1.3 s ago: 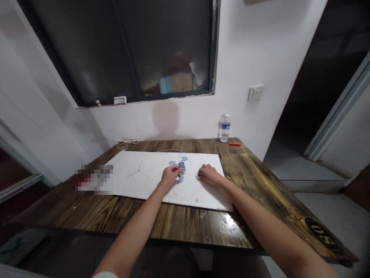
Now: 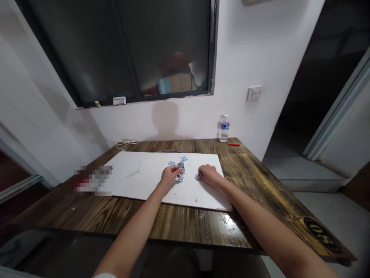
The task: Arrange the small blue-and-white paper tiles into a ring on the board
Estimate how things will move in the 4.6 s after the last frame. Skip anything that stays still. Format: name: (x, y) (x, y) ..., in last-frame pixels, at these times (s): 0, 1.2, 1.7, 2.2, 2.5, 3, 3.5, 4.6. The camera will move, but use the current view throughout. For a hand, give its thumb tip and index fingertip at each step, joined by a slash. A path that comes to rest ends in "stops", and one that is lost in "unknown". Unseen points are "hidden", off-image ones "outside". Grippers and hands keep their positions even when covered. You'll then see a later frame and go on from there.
stack of blue-and-white paper tiles: (181, 166) (184, 168) (186, 171) (186, 170) (181, 166) (174, 163) stops
blue-and-white paper tile: (197, 177) (190, 169) (188, 170) hidden hidden hidden hidden hidden
blue-and-white paper tile: (180, 180) (180, 180) (180, 180) (180, 180) (180, 180) (180, 180) hidden (193, 177)
left hand: (183, 169)/(180, 171) (185, 170)/(183, 173) (187, 174)/(186, 177) (188, 174)/(186, 176) (183, 168)/(181, 170) (176, 164)/(175, 166) stops
right hand: (198, 178)/(199, 175) (190, 171)/(193, 172) (189, 172)/(192, 168) (189, 172)/(193, 172) (190, 172)/(191, 172) (183, 192)/(179, 181) (184, 187)/(183, 185) (191, 180)/(195, 175)

